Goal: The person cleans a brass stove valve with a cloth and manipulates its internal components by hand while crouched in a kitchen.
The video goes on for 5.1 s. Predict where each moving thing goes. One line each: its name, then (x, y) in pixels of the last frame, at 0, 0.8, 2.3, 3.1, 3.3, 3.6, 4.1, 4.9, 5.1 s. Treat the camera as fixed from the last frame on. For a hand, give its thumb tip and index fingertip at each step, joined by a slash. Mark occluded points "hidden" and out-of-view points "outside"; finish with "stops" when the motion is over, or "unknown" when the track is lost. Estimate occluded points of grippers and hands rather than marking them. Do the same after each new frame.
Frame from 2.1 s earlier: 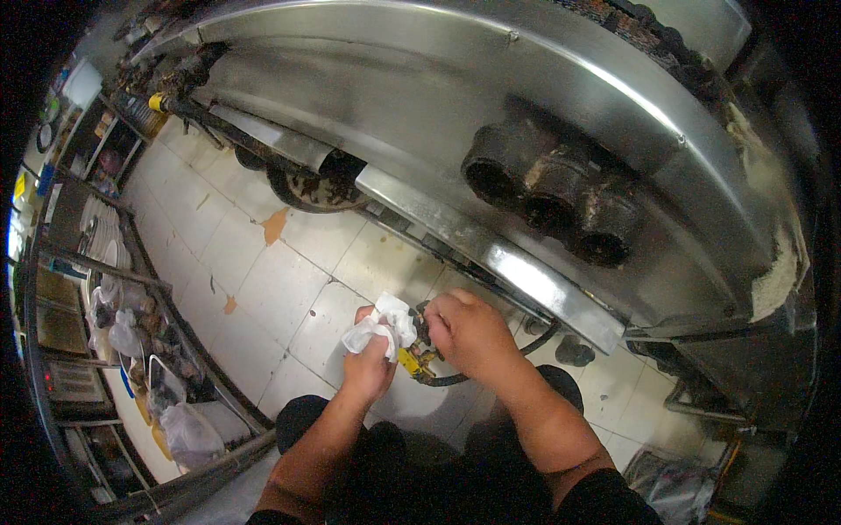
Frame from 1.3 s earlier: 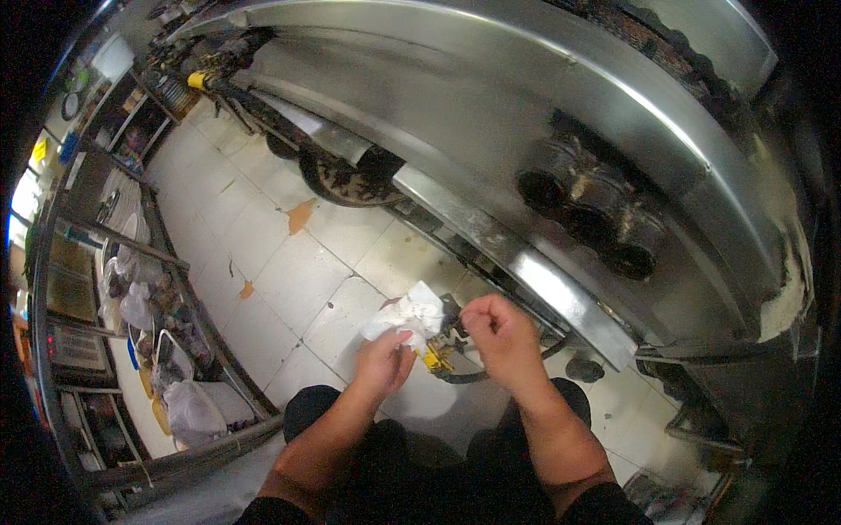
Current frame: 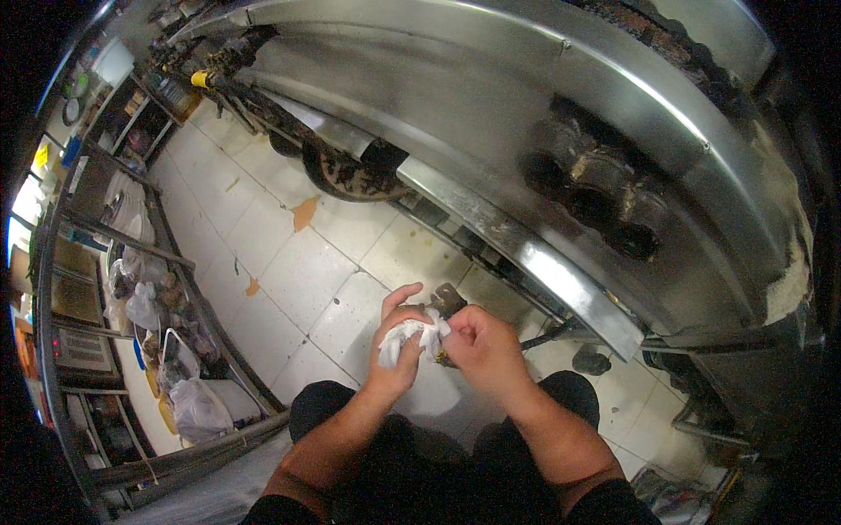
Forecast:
brass gas valve with yellow handles and hose: (443, 322) (415, 317) (444, 347) (429, 339) (433, 341) (436, 343) stops
crumpled white cloth: (413, 337) (367, 295) (399, 320) (379, 307) (382, 307) (383, 310) stops
left hand: (424, 332)/(428, 319) (372, 294)/(389, 283) (411, 334)/(431, 316) (384, 311)/(420, 295) (387, 313)/(423, 297) (392, 316)/(428, 299) stops
right hand: (447, 336)/(450, 333) (501, 289)/(501, 290) (473, 312)/(477, 304) (505, 303)/(511, 299) (500, 300)/(506, 295) (506, 298)/(512, 292) (500, 299)/(504, 292) (503, 302)/(508, 296) (508, 299)/(513, 294)

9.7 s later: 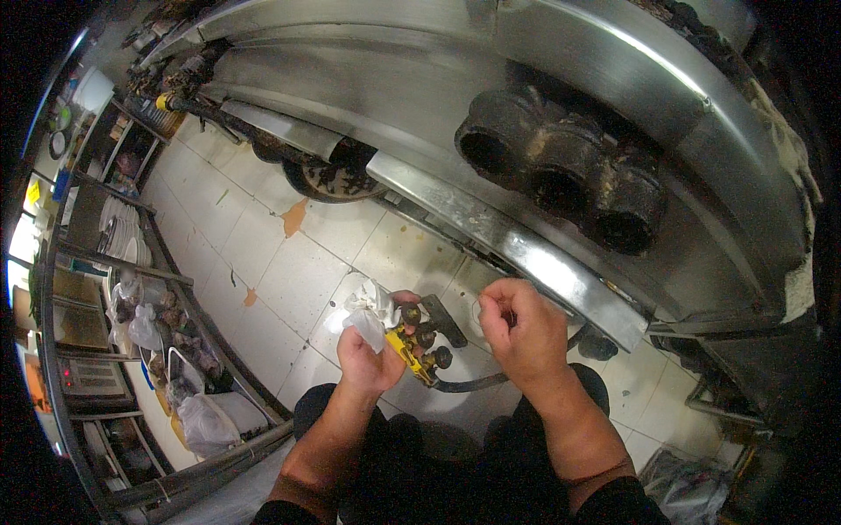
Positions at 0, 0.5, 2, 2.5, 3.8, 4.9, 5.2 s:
brass gas valve with yellow handles and hose: (418, 341) (421, 343) (424, 345) (423, 343) (427, 347) (440, 345) (445, 344)
crumpled white cloth: (365, 312) (367, 314) (364, 315) (365, 312) (369, 315) (391, 322) (404, 322)
left hand: (367, 308)/(411, 296) (370, 310)/(412, 296) (371, 314)/(411, 301) (372, 313)/(411, 300) (379, 330)/(416, 302) (395, 342)/(406, 332) (421, 359)/(420, 340)
right hand: (484, 303)/(493, 295) (487, 299)/(493, 291) (463, 340)/(463, 333) (459, 351)/(463, 341) (453, 320)/(452, 309) (463, 313)/(469, 312) (472, 307)/(478, 304)

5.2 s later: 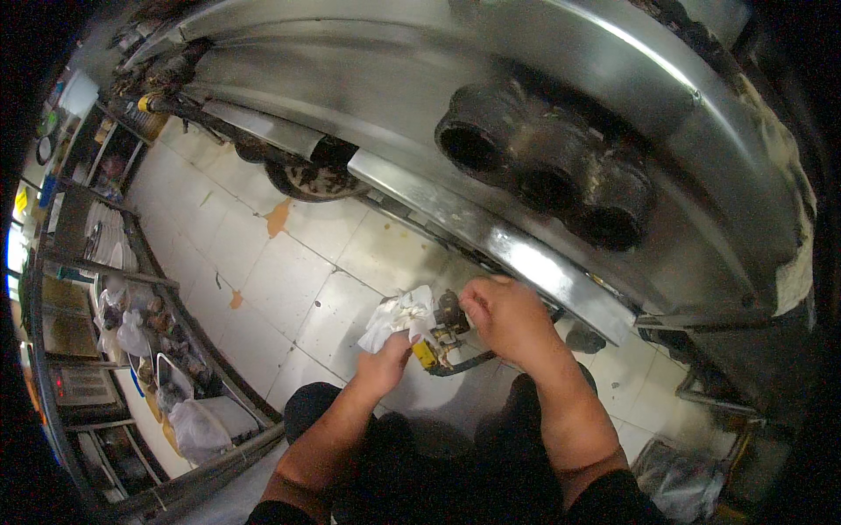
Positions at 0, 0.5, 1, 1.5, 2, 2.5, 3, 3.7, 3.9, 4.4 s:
left hand: (416, 353)/(414, 335) (418, 345)/(421, 322) (410, 347)/(421, 328) (407, 346)/(420, 328) (405, 345)/(416, 327) (408, 353)/(414, 332) (405, 349)/(407, 328) (400, 346)/(400, 324) stops

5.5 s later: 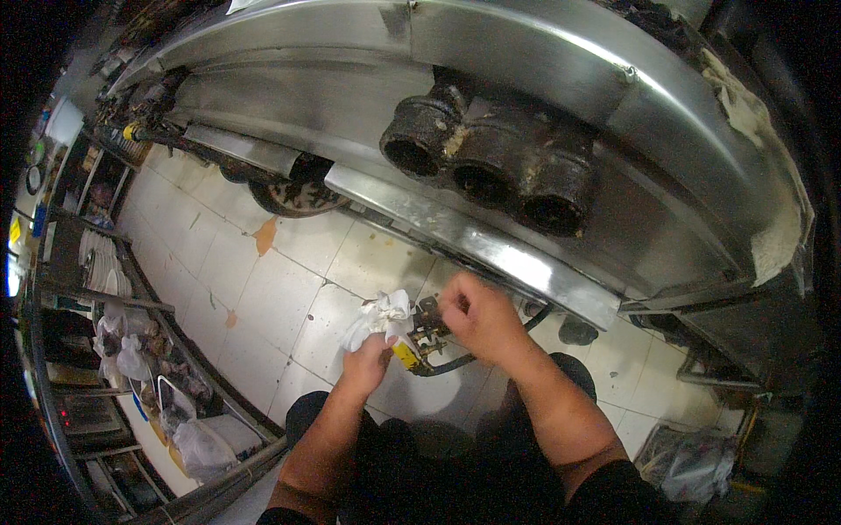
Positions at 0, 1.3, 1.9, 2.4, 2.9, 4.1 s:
brass gas valve with yellow handles and hose: (420, 339) (412, 341) (409, 346) (411, 344) (406, 340) (381, 315)
crumpled white cloth: (380, 319) (376, 338) (355, 331) (354, 332) (351, 325) (335, 332)
left hand: (391, 356)/(394, 339) (397, 333)/(396, 312) (364, 337)/(372, 313) (371, 342)/(376, 312) (365, 334)/(374, 305) (332, 320)/(367, 304)
right hand: (445, 306)/(453, 302) (425, 323)/(429, 323) (432, 281)/(435, 277) (435, 293)/(440, 287) (420, 305)/(428, 302) (412, 286)/(416, 285)

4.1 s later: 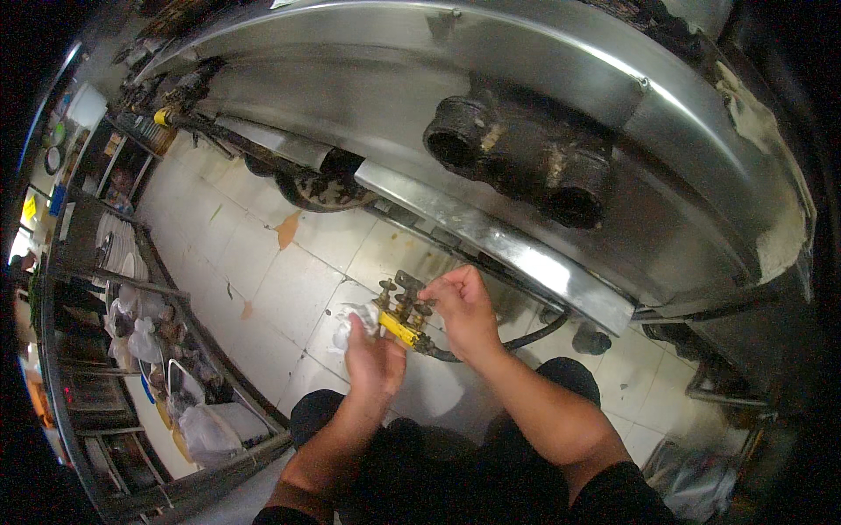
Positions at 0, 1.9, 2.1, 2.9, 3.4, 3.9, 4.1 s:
brass gas valve with yellow handles and hose: (402, 312) (398, 296) (398, 296) (410, 290) (436, 272) stops
crumpled white cloth: (355, 325) (360, 328) (360, 329) (390, 325) (427, 306) stops
left hand: (352, 314)/(389, 300) (399, 340)/(387, 310) (399, 340)/(386, 311) (430, 329)/(423, 322) (455, 313)/(449, 297) (449, 314)/(440, 296) (448, 320)/(444, 300)
right hand: (436, 284)/(440, 283) (492, 312)/(498, 306) (494, 310)/(500, 309) (467, 305)/(466, 291) (494, 291)/(495, 283) stops

